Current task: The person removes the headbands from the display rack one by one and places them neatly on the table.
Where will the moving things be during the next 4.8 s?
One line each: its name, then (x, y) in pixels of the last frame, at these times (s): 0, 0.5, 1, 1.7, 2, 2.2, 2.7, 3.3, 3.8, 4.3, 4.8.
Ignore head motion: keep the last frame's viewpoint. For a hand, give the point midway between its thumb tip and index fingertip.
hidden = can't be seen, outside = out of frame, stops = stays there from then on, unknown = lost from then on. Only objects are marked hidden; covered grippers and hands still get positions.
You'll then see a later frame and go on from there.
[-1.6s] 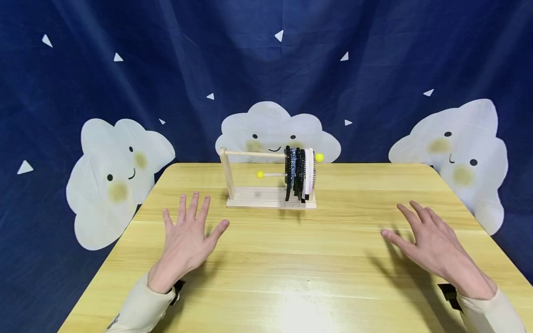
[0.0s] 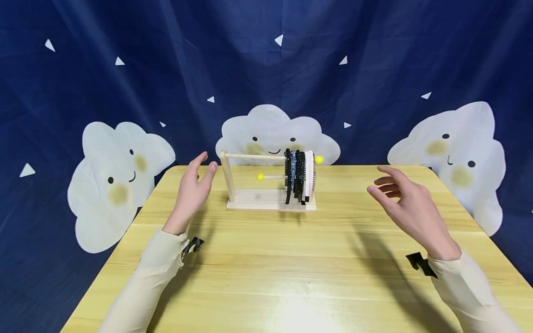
left hand: (208, 158) (209, 147) (217, 150) (221, 153) stops
right hand: (371, 178) (348, 165) (332, 150) (320, 158) (316, 161) (314, 161) (312, 163) (312, 165) (311, 167) stops

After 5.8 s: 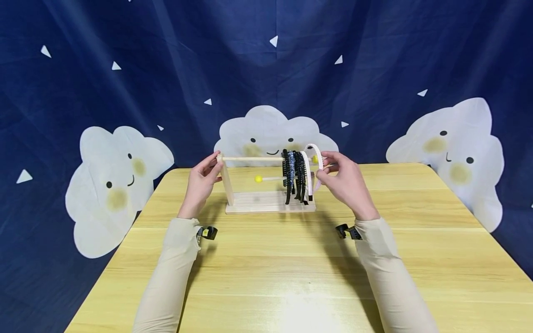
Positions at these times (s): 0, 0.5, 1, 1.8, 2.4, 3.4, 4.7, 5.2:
pale pink toothed headband: (315, 167) (319, 163) (326, 158) (337, 156) (336, 162) (333, 178) (331, 182) (331, 183)
right hand: (320, 163) (331, 159) (344, 155) (359, 154) (359, 164) (352, 180) stops

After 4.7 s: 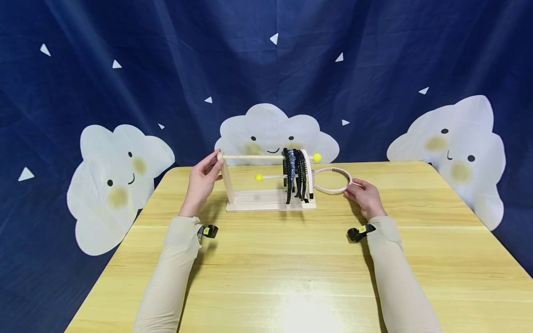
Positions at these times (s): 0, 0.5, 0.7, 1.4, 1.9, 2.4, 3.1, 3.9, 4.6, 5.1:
right hand: (349, 183) (350, 182) (350, 181) (351, 181) (352, 168) (350, 150) (313, 159) (308, 166) stops

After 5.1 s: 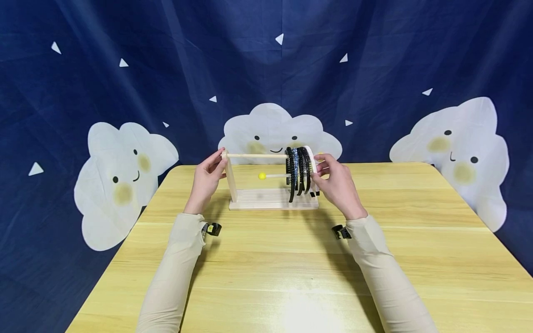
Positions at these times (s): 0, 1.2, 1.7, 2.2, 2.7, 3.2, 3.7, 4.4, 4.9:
pinkish-white headband with black tips: (313, 168) (312, 164) (314, 161) (316, 156) (320, 151) (323, 146) (326, 144) (335, 141) (350, 142)
right hand: (314, 166) (318, 163) (323, 162) (329, 160) (336, 156) (341, 154) (343, 152) (352, 152) (365, 154)

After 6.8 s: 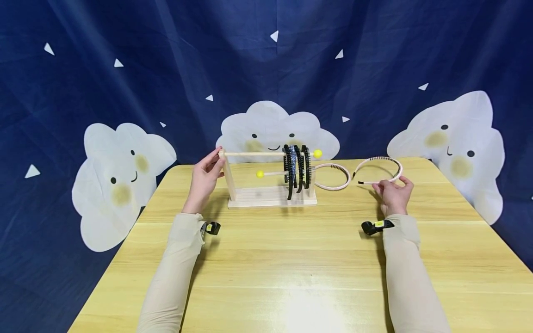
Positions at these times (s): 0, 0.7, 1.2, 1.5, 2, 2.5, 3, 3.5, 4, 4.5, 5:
pinkish-white headband with black tips: (378, 170) (373, 174) (366, 173) stops
right hand: (390, 180) (384, 182) (379, 183) (378, 183) (378, 181) (380, 171) (384, 154) (377, 142) (338, 146) (313, 160) (307, 164)

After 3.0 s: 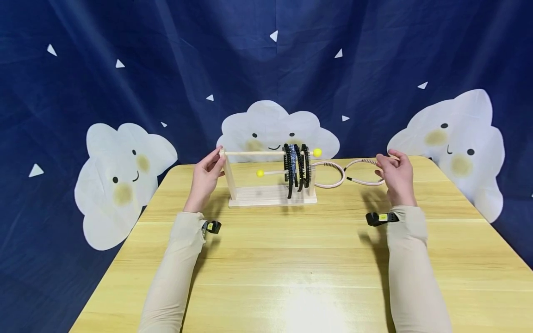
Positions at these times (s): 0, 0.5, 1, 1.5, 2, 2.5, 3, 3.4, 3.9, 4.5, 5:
black toothed headband: (306, 166) (306, 166) (306, 166) (306, 166) (306, 166) (307, 165) (308, 165) (310, 163) (314, 159) (325, 153) (328, 152)
right hand: (383, 152) (376, 141) (337, 145) (313, 158) (307, 163) (305, 164) (307, 164) (312, 161) (321, 156) (340, 150) (345, 148)

